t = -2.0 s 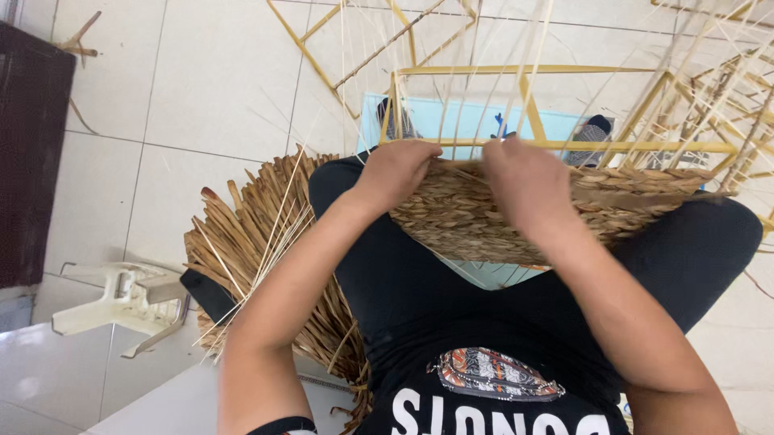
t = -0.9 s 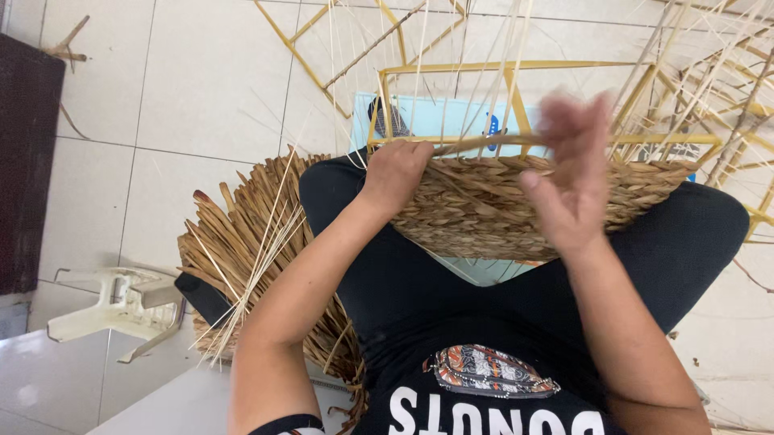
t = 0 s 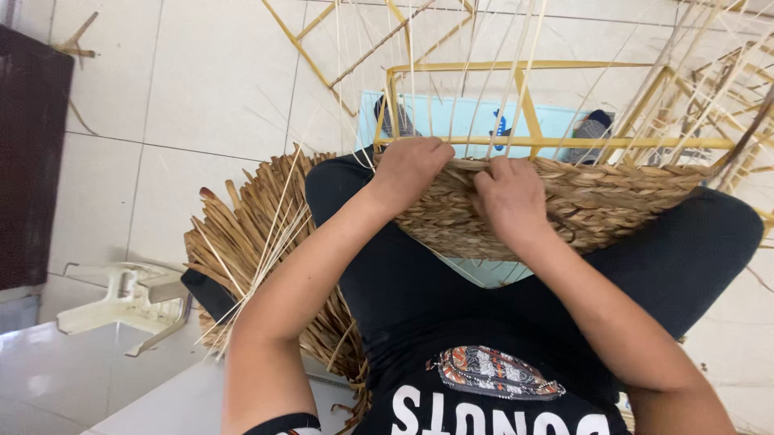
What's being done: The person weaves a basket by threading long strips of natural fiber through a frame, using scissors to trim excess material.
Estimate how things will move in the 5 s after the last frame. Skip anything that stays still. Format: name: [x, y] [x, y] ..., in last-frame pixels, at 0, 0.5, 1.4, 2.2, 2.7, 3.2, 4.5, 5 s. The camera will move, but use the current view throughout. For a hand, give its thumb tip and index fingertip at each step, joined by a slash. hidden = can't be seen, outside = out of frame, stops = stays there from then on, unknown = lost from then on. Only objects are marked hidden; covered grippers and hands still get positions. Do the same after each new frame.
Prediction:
woven basket on yellow frame: [538, 187] [539, 187] [522, 181] [507, 184] [520, 181] [517, 185] stops
brown fiber strip: [617, 173] [616, 194] [479, 191] [581, 191] [594, 203] [599, 258] [572, 169] [571, 174]
left hand: [440, 161]/[445, 156] [448, 158]/[444, 152] [442, 150]/[440, 149] [454, 167]/[451, 151] [449, 165]/[449, 158] [448, 167]/[448, 158] [454, 142]/[449, 147] [461, 159]/[464, 153]
right hand: [479, 195]/[483, 185] [463, 187]/[463, 176] [496, 160]/[500, 134] [501, 166]/[514, 166] [472, 144]/[468, 119] [461, 137]/[460, 133] [521, 180]/[525, 176] [499, 191]/[505, 185]

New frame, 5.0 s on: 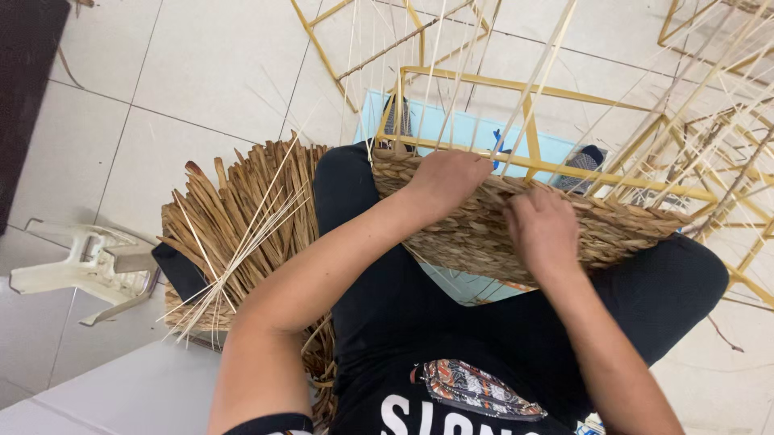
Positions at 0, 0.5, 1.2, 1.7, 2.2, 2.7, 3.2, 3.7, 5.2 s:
woven basket on yellow frame: [520, 208] [520, 206] [513, 199] [515, 199] [512, 200] [517, 208] [505, 203] [501, 198] hidden
brown fiber strip: [568, 203] [586, 154] [569, 188] [572, 186] [574, 191] [574, 193] [532, 174] stops
bunch of thin pale sticks: [232, 266] [232, 266] [232, 266] [232, 266] [232, 266] [232, 266] [232, 266] [232, 266] [213, 262]
left hand: [475, 173]/[479, 168] [478, 173]/[473, 166] [483, 169]/[479, 170] [454, 167]/[452, 160] [483, 158]/[477, 160] [485, 158]/[479, 155] [383, 172]/[345, 143] [395, 178]/[354, 143] [230, 244]/[229, 250]
right hand: [507, 209]/[514, 205] [503, 174]/[507, 161] [512, 181]/[519, 165] [533, 195]/[530, 183] [497, 211]/[486, 183] [635, 224]/[644, 219] [634, 222]/[654, 219] [639, 233]/[662, 221] unknown

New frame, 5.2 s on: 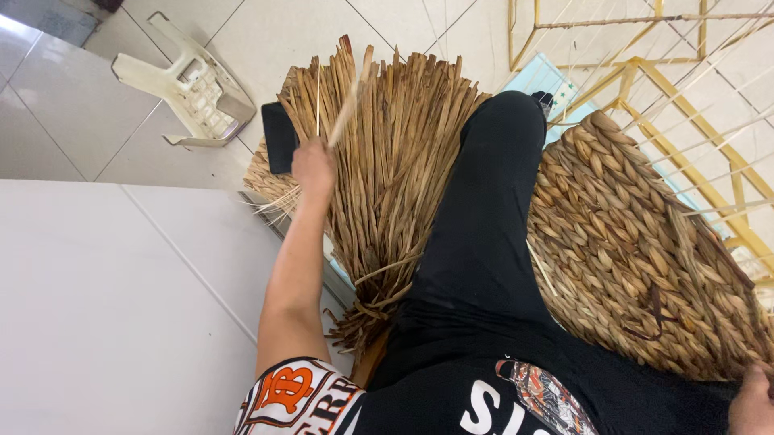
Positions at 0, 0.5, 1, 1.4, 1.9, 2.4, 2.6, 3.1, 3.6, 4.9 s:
long tan fiber strip: hidden hidden hidden hidden hidden hidden hidden hidden [428, 115] [672, 341]
bunch of thin pale sticks: [321, 157] [327, 178] [335, 163] [336, 174] stops
left hand: [330, 148]/[326, 153] [362, 156]/[360, 149] [398, 149]/[386, 142] [433, 187]/[420, 183] [474, 163]/[467, 161] [369, 153]/[352, 149] [378, 163]/[357, 133] [422, 179]/[411, 172] [448, 131]/[440, 137] [626, 286]/[622, 281]

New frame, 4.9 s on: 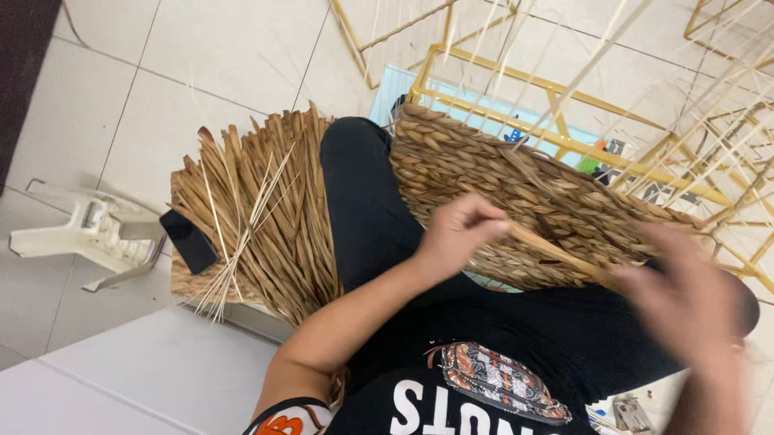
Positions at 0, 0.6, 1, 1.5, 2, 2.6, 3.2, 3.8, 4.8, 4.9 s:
woven basket on yellow frame: [538, 187] [538, 187] [543, 209] [543, 216] [543, 213] [537, 212] stops
long tan fiber strip: [562, 256] [654, 289] [658, 282] [662, 279] [654, 275] [637, 268] [640, 310] [585, 257] [674, 196] [672, 189]
brown fiber strip: [562, 181] [562, 181] hidden hidden hidden hidden [646, 252] [626, 224] [668, 234] [674, 236]
left hand: [504, 227]/[500, 224] [484, 172]/[490, 163] [521, 164]/[529, 144] [509, 190]/[510, 184] [524, 157]/[530, 153] [539, 160]/[535, 156] [534, 169]/[535, 163] [533, 167]/[522, 172] [554, 174]/[547, 171] [551, 172]/[545, 168]
right hand: [620, 274]/[643, 231] [575, 224]/[579, 215] [554, 205]/[558, 198] [531, 179]/[539, 165] [547, 197]/[550, 184] [627, 175]/[605, 190] [544, 212]/[551, 187] [596, 211]/[605, 206] [603, 199]/[607, 205] [576, 216]/[584, 199]

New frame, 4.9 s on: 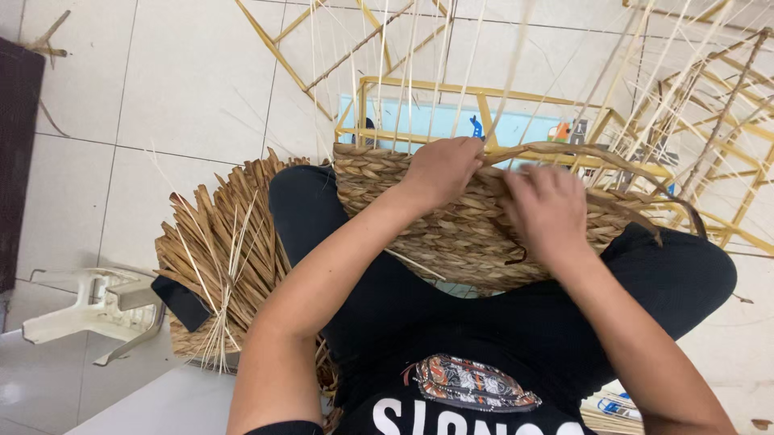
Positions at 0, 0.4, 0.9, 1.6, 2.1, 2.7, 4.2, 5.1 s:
long tan fiber strip: [593, 152] [592, 156] [583, 159] [559, 240] [567, 231] [583, 271] [469, 219] [540, 165]
brown fiber strip: [599, 199] [587, 207] [478, 241] [499, 260] [494, 252] [522, 236] stops
left hand: [479, 161]/[474, 158] [476, 164]/[477, 155] [475, 159]/[483, 149] [468, 165]/[469, 157] [468, 177]/[470, 158] [467, 173]/[472, 161] [477, 168]/[475, 161] [488, 180]/[495, 169]
right hand: [507, 199]/[506, 183] [513, 196]/[510, 190] [477, 207]/[481, 202] [478, 176]/[480, 166] [479, 174]/[483, 168] [646, 93]/[641, 90] [523, 152]/[514, 142] [578, 159]/[579, 156]

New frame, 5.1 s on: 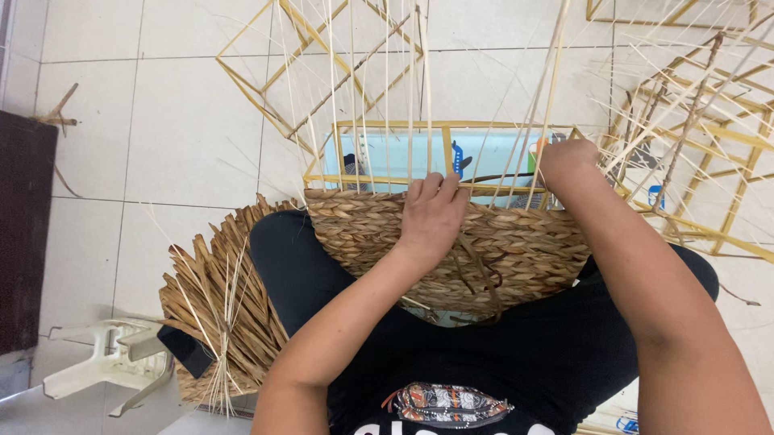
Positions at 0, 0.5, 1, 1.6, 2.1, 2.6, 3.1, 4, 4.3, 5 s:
long tan fiber strip: [502, 187] [497, 196] [500, 182] [571, 158] [496, 181] [364, 220] [543, 312] [541, 315] [542, 324] [542, 317]
brown fiber strip: [481, 268] [481, 268] [481, 268] [481, 268] [481, 268] [481, 268] [481, 268] [555, 225] [554, 189] [587, 198]
left hand: [456, 206]/[460, 195] [460, 201]/[459, 196] [449, 195]/[448, 190] [462, 178]/[460, 177] [437, 216]/[434, 208] [274, 241]/[300, 242] [419, 230]/[429, 211] [451, 206]/[459, 192] [451, 210]/[453, 198] [454, 206]/[456, 199]
right hand: [553, 172]/[555, 169] [568, 164]/[571, 163] [539, 150]/[537, 140] [677, 54]/[712, 32] [599, 201]/[616, 163] [605, 245]/[604, 230] [498, 222]/[506, 223] [494, 228]/[495, 219] [489, 214]/[487, 206] [490, 210]/[488, 199]

